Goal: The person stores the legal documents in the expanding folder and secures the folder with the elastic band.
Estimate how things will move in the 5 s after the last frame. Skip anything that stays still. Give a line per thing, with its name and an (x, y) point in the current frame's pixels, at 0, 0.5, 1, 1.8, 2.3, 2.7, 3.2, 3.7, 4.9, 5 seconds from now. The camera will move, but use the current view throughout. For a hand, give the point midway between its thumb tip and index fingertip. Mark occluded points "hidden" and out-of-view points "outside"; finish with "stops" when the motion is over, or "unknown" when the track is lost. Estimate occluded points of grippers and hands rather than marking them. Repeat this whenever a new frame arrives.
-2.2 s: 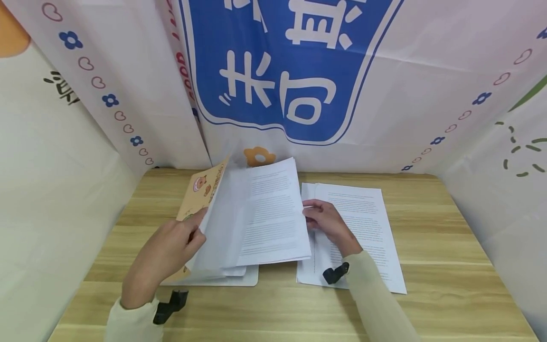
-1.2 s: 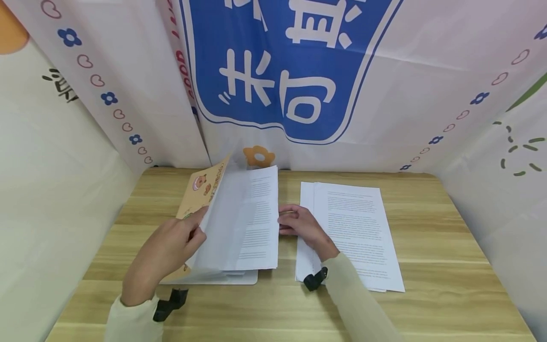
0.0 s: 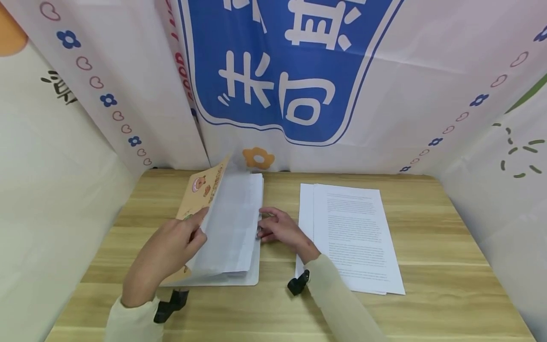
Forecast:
right hand: (251, 216) (249, 216) (247, 217) (246, 218) (258, 219) (293, 218) (350, 230) (372, 242) stops

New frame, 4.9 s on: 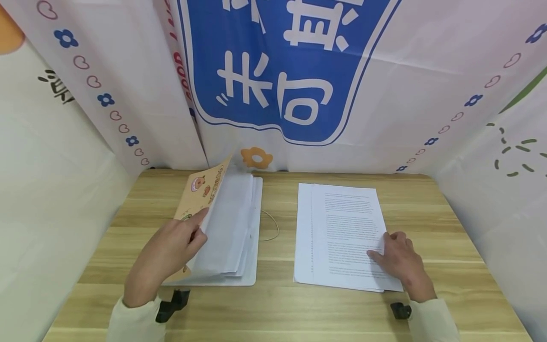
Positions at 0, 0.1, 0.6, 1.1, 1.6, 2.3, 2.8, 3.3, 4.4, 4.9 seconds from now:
set of white printed documents: (351, 235) (351, 235) (353, 234) (352, 234) (351, 235) (352, 235) (355, 231) (346, 230) (308, 226) (296, 231)
right hand: (370, 244) (370, 244) (369, 246) (372, 239) (379, 240) (381, 239) (382, 237) (371, 234) (334, 226) (324, 228)

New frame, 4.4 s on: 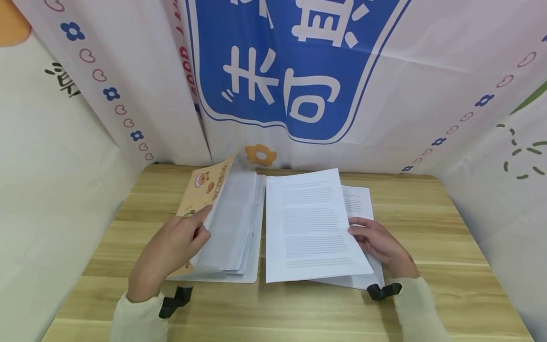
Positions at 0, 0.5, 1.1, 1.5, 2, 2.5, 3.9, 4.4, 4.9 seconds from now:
set of white printed documents: (311, 224) (299, 229) (290, 229) (287, 223) (287, 219) (277, 211) (256, 213) (247, 214) (238, 216)
right hand: (338, 226) (327, 227) (318, 221) (314, 216) (315, 212) (308, 206) (287, 211) (278, 215) (265, 215)

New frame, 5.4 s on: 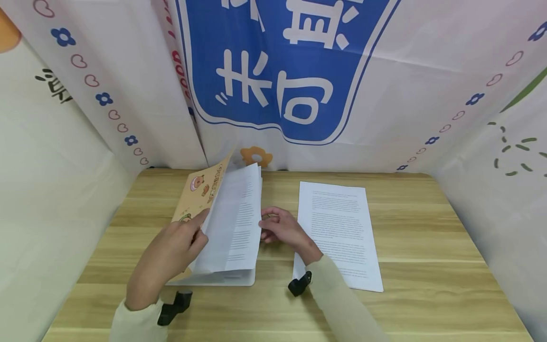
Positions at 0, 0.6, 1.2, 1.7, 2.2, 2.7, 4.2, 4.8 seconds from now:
right hand: (252, 219) (243, 217) (239, 218) (236, 218) (237, 219) (244, 219) (354, 228) (354, 233)

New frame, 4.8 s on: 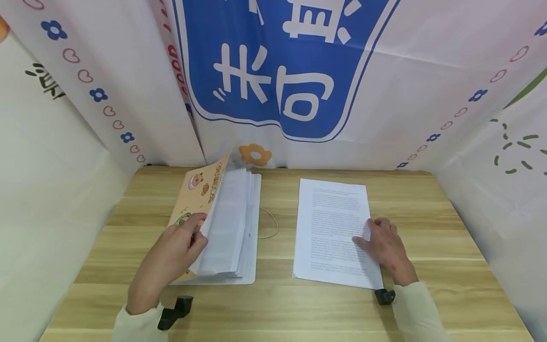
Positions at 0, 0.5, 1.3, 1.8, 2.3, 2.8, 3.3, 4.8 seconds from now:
set of white printed documents: (336, 231) (336, 231) (335, 234) (331, 232) (331, 227) (325, 224) (311, 219) (262, 213)
right hand: (354, 231) (353, 232) (361, 229) (359, 228) (357, 225) (352, 222) (338, 217) (292, 205)

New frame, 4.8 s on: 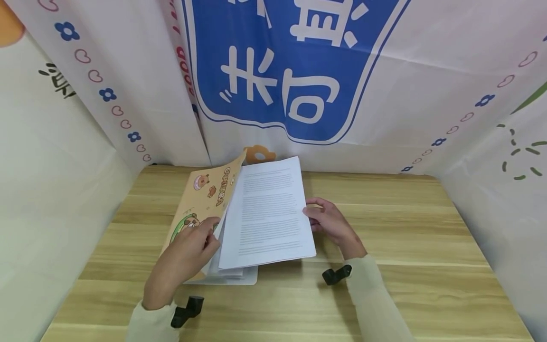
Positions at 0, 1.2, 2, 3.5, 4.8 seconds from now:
set of white printed documents: (265, 214) (243, 216) (233, 220) (227, 224) hidden
left hand: (210, 228) (212, 227) (212, 228) (213, 229) (231, 237)
right hand: (295, 207) (275, 211) (256, 211) (236, 208) (262, 216)

